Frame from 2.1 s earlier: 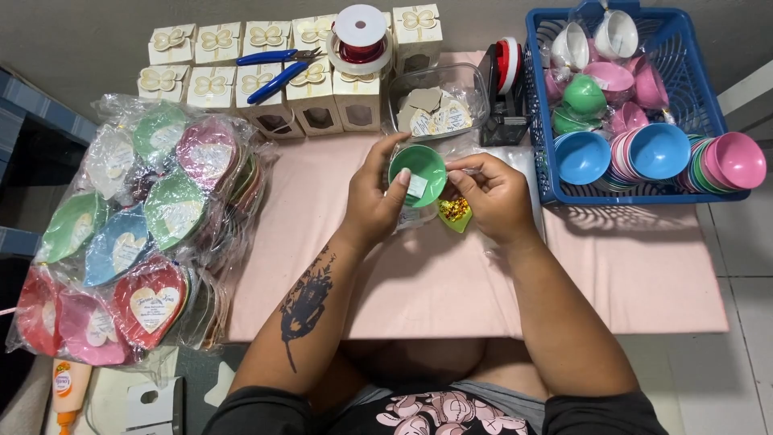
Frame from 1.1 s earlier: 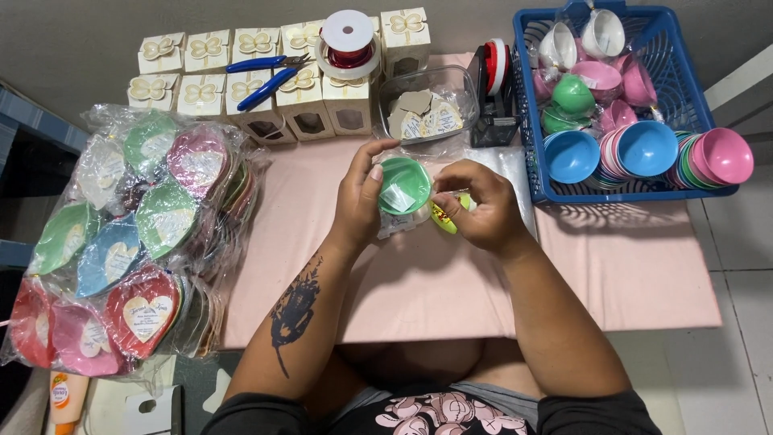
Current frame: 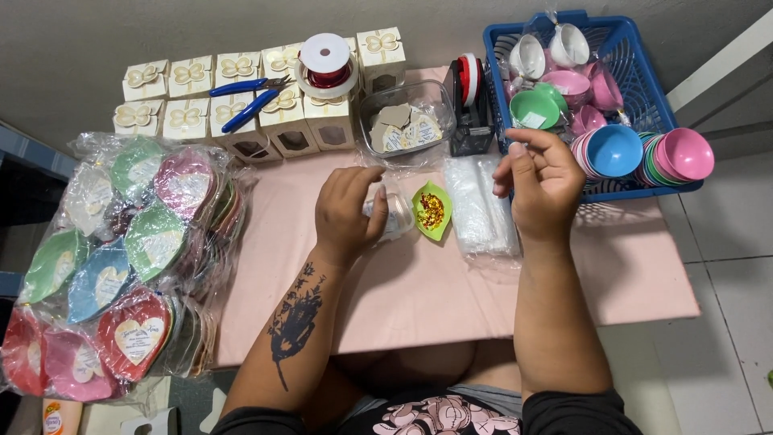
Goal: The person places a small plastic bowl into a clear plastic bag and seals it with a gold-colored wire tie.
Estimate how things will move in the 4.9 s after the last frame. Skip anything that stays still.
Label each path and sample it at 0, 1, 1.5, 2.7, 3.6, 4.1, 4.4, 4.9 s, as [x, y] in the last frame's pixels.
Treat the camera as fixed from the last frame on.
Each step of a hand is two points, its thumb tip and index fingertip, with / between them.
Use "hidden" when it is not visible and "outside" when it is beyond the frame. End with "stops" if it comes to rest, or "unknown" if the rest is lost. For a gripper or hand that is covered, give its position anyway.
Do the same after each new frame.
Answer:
clear plastic bag: hidden hidden hidden [505, 248] [445, 199] [401, 179] [401, 180] [369, 200]
left hand: [382, 189]/[385, 169] [489, 248]/[481, 248] [494, 254]/[485, 258] [485, 254]/[483, 239] [401, 205]/[406, 200] [368, 191]/[373, 189] [368, 191]/[377, 186] [356, 203]/[371, 155]
right hand: [517, 142]/[511, 132] [498, 255]/[498, 242] [507, 239]/[499, 222] [518, 284]/[516, 284] [486, 212]/[504, 183] [437, 181]/[443, 181] [441, 185]/[434, 175] [419, 219]/[392, 199]

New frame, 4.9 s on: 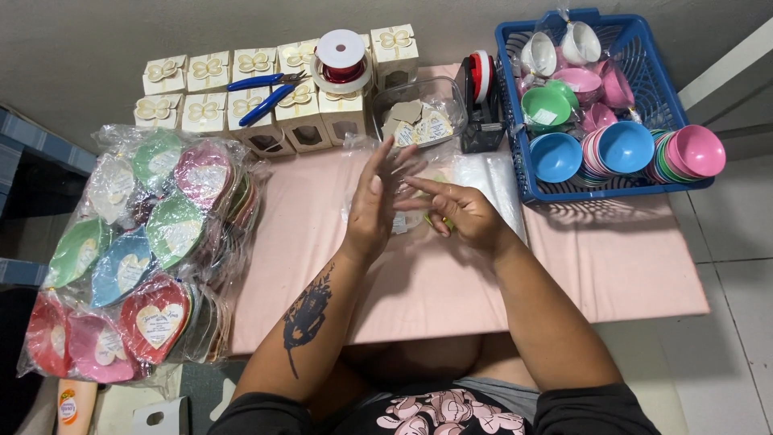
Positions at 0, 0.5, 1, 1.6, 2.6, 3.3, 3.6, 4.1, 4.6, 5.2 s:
small blue plastic bowl: [556, 157] [556, 157] [556, 157] [556, 157] [557, 158] [575, 155] [575, 155] [574, 156] [576, 153] [577, 148]
left hand: [376, 179]/[389, 134] [376, 174]/[403, 146] [371, 171]/[401, 147] [371, 174]/[404, 153] [373, 176]/[406, 157] stops
right hand: [435, 198]/[408, 179] [418, 216]/[405, 198] [571, 145]/[576, 134] [555, 145]/[558, 141] [541, 159]/[537, 150] [559, 151]/[558, 148] [563, 155]/[561, 149] [563, 154]/[558, 148] [563, 154]/[559, 152] [587, 142]/[570, 148]

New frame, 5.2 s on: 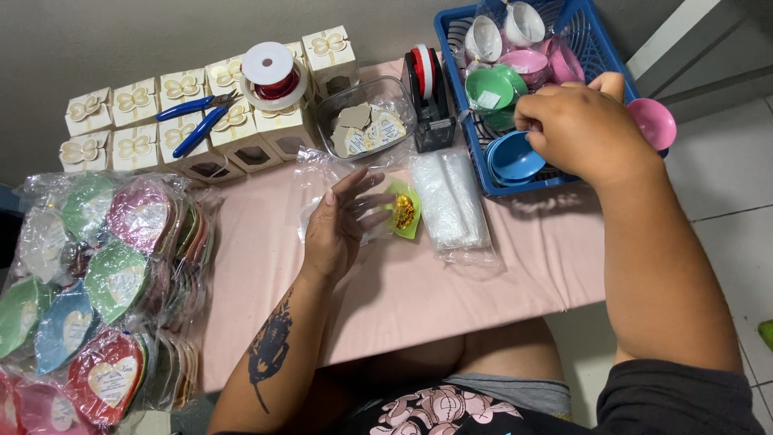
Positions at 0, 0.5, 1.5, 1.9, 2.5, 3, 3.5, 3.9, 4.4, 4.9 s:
small blue plastic bowl: [517, 156] [412, 172] [399, 172] [382, 177] [354, 192] [328, 184] [333, 187] [338, 188] [348, 192] [326, 184]
clear plastic bag: [342, 193] [320, 188] [377, 174] [383, 172] [366, 181] [342, 168] [343, 170] [347, 174] [357, 180] [351, 165]
left hand: [331, 193]/[364, 171] [300, 188]/[327, 157] [360, 193]/[356, 155] [353, 181]/[340, 144] [348, 191]/[335, 169] [315, 181]/[306, 163] [310, 189]/[306, 166] [314, 190]/[313, 167] [327, 192]/[324, 167] [301, 181]/[306, 161]
right hand: [544, 130]/[528, 138] [435, 153]/[439, 156] [425, 151]/[420, 149] [428, 155]/[418, 157] [423, 161]/[418, 155] [421, 152]/[412, 148] [401, 190]/[398, 184] [384, 219]/[389, 205] [385, 209]/[387, 203] [420, 139]/[419, 135]

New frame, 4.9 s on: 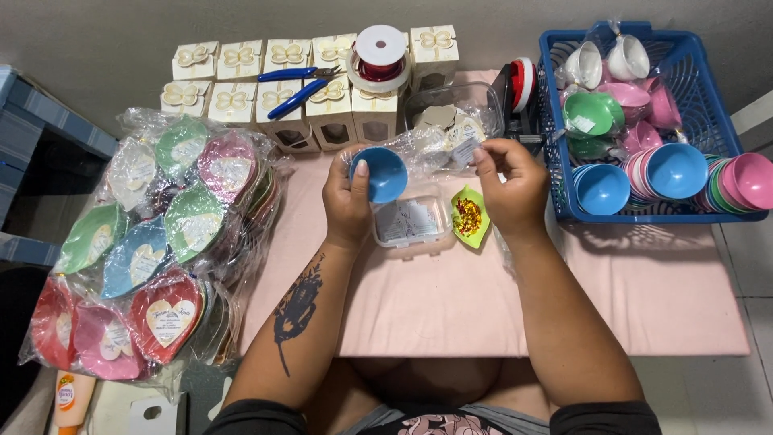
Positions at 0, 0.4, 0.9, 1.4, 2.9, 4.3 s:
small blue plastic bowl: [379, 175] [394, 182] [399, 185] [403, 187] [406, 180] [402, 202]
clear plastic bag: [408, 162] [412, 176] [411, 180] [412, 183] [416, 180] [418, 194]
small white paper label: [465, 151] [447, 169] [439, 174] [429, 177] [408, 183] hidden
left hand: [357, 167]/[365, 150] [385, 174]/[383, 158] [386, 173]/[385, 155] [385, 174]/[386, 157] [372, 167]/[361, 139] [407, 194]/[418, 177]
right hand: [481, 150]/[481, 146] [465, 167]/[457, 160] [449, 179]/[451, 158] [444, 174]/[451, 162] [453, 166]/[450, 172] [431, 195]/[438, 189]

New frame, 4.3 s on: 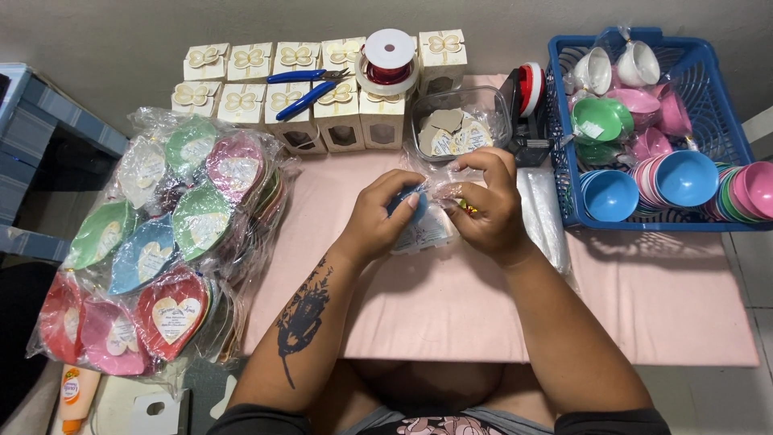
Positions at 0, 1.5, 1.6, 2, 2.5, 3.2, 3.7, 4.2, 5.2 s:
small blue plastic bowl: [408, 203] [389, 184] [397, 191] [404, 201] [400, 205] [413, 215] [391, 189] [397, 199] [404, 209]
clear plastic bag: [425, 196] [394, 171] [407, 178] [413, 191] [412, 195] [423, 200] [392, 176] [404, 189] [414, 196]
left hand: [414, 195]/[425, 179] [364, 175]/[397, 158] [378, 183]/[404, 167] [427, 216]/[419, 175] [411, 198]/[420, 187] [436, 221]/[437, 200] [388, 169]/[405, 185] [403, 194]/[413, 177] [420, 209]/[423, 188]
right hand: [438, 197]/[445, 191] [411, 223]/[403, 193] [414, 220]/[410, 186] [433, 199]/[421, 187] [438, 206]/[438, 172] [435, 198]/[453, 180] [409, 214]/[402, 197] [414, 209]/[409, 187] [424, 197]/[429, 192]

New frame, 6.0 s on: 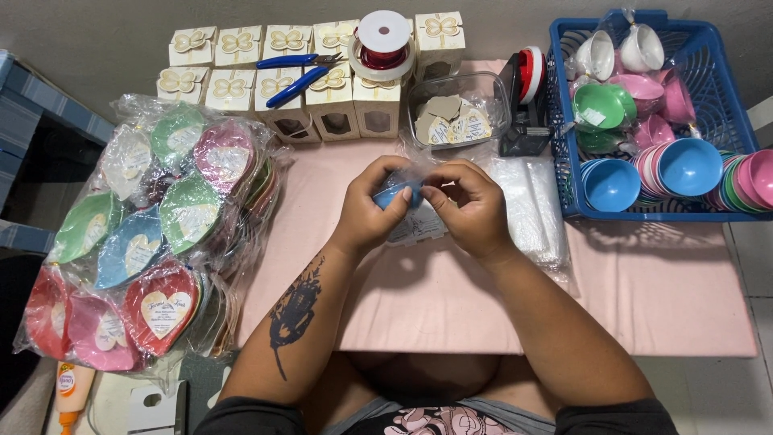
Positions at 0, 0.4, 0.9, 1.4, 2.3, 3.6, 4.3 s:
left hand: [409, 191]/[413, 170] [414, 192]/[417, 177] [420, 191]/[419, 181] [422, 200]/[421, 189] [416, 197]/[424, 176] [418, 195]/[422, 169] [418, 201]/[422, 183]
right hand: [423, 186]/[428, 175] [426, 183]/[427, 179] [427, 188]/[428, 184] [426, 190]/[413, 171] [432, 190]/[426, 186] [425, 183]/[426, 181] [436, 189]/[424, 190]

